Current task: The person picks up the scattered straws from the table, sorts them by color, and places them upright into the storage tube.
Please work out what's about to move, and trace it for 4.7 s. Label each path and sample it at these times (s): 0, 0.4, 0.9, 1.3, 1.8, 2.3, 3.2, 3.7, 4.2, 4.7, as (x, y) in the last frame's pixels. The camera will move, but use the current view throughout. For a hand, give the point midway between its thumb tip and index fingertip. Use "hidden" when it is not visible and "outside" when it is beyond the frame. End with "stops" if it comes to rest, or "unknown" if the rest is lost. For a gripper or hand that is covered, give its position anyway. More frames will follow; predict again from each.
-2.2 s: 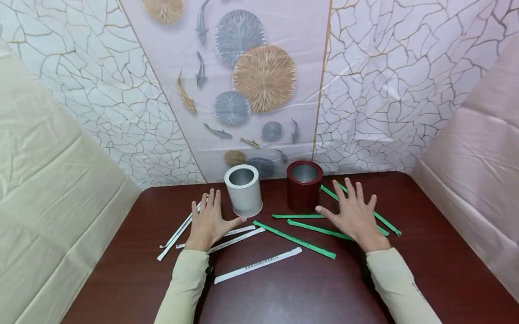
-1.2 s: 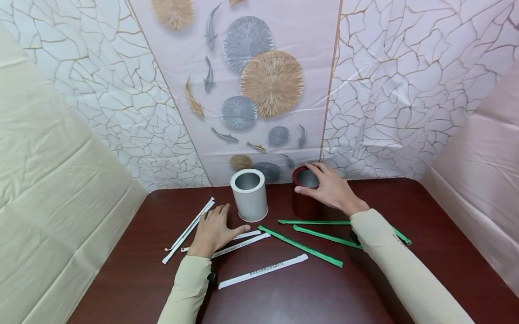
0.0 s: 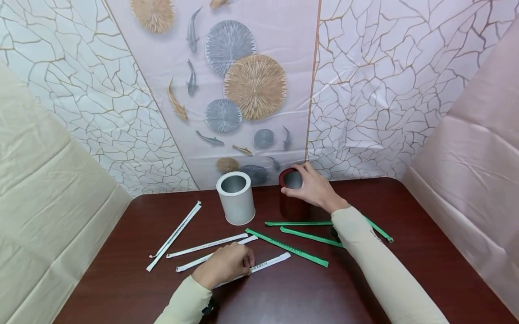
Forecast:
white paper-wrapped straw: (248, 271) (247, 260) (245, 197) (260, 165) (275, 142) (283, 173) (285, 180) stops
left hand: (256, 269) (253, 257) (257, 196) (266, 166) (281, 144) (287, 169) (264, 193) (233, 236) (229, 251) (228, 253)

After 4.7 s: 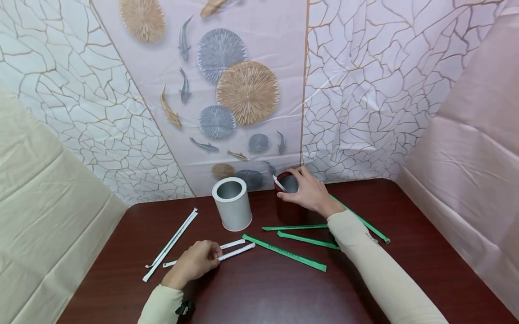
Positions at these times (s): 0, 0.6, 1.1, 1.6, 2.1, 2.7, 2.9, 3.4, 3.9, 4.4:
white paper-wrapped straw: (218, 259) (228, 220) (242, 178) (260, 152) (276, 166) (276, 184) stops
white paper-wrapped straw: (225, 246) (225, 246) (225, 246) (225, 246) (225, 246) (225, 246) (225, 246) (225, 246) (225, 246) (205, 255)
left hand: (225, 259) (239, 218) (252, 175) (267, 148) (279, 159) (271, 165) (254, 181) (224, 234) (217, 245) (214, 250)

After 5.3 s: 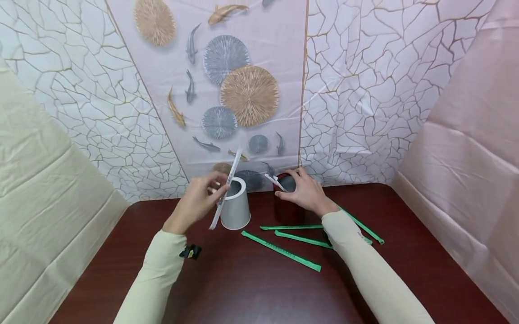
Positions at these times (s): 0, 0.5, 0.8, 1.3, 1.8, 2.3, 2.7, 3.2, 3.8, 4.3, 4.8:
white paper-wrapped straw: (226, 188) (246, 133) (261, 148) (280, 176) (281, 172) stops
white paper-wrapped straw: (171, 240) (171, 240) (171, 240) (171, 240) (171, 240) (171, 240) (171, 240) (179, 230) (178, 233) (175, 224) (195, 178)
left hand: (236, 185) (252, 132) (264, 146) (282, 169) (248, 163) (200, 206) (188, 230) (186, 232) (184, 233) (185, 219) (200, 172)

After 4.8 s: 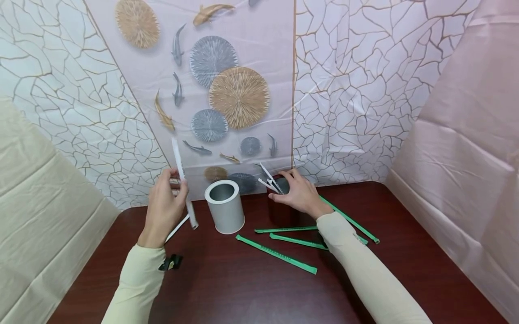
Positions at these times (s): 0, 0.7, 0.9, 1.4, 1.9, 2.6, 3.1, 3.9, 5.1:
white paper-wrapped straw: (184, 184) (234, 143) (252, 140) (282, 164) (291, 173) (294, 179) stops
white paper-wrapped straw: (170, 236) (170, 236) (170, 236) (170, 236) (170, 236) (170, 236) (170, 236) (162, 244) (183, 195)
left hand: (190, 177) (245, 142) (263, 142) (289, 161) (293, 174) (210, 172) (176, 219) (171, 240) (194, 196)

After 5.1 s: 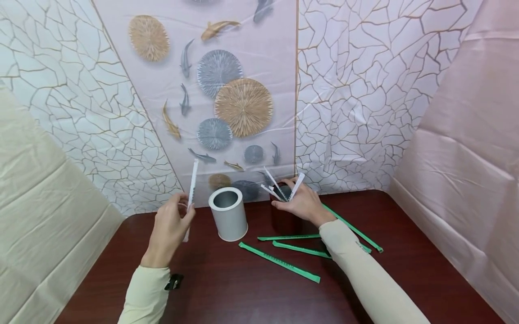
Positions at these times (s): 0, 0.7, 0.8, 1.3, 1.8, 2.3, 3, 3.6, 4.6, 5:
white paper-wrapped straw: (191, 200) (242, 157) (250, 153) (273, 143) (283, 168) (285, 181) stops
left hand: (198, 202) (251, 162) (258, 158) (280, 145) (288, 172) (289, 183) (254, 165) (239, 190) stops
right hand: (282, 190) (282, 190) (282, 190) (281, 191) (282, 188) (282, 195) (282, 192) (282, 191) (290, 186) (330, 195)

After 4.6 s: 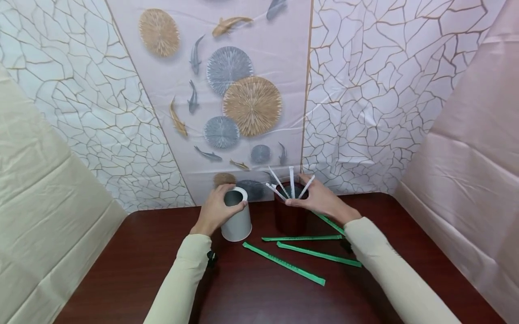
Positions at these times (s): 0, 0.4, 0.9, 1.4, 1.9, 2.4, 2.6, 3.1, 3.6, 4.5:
green paper-wrapped straw: (356, 229) (356, 229) (353, 227) (353, 217) (338, 182) (287, 152) (260, 165) (231, 188) (232, 199) (232, 199)
right hand: (297, 187) (338, 197) (355, 221) (355, 215) (340, 179) (290, 158) (265, 164) (237, 190) (246, 203) (338, 209)

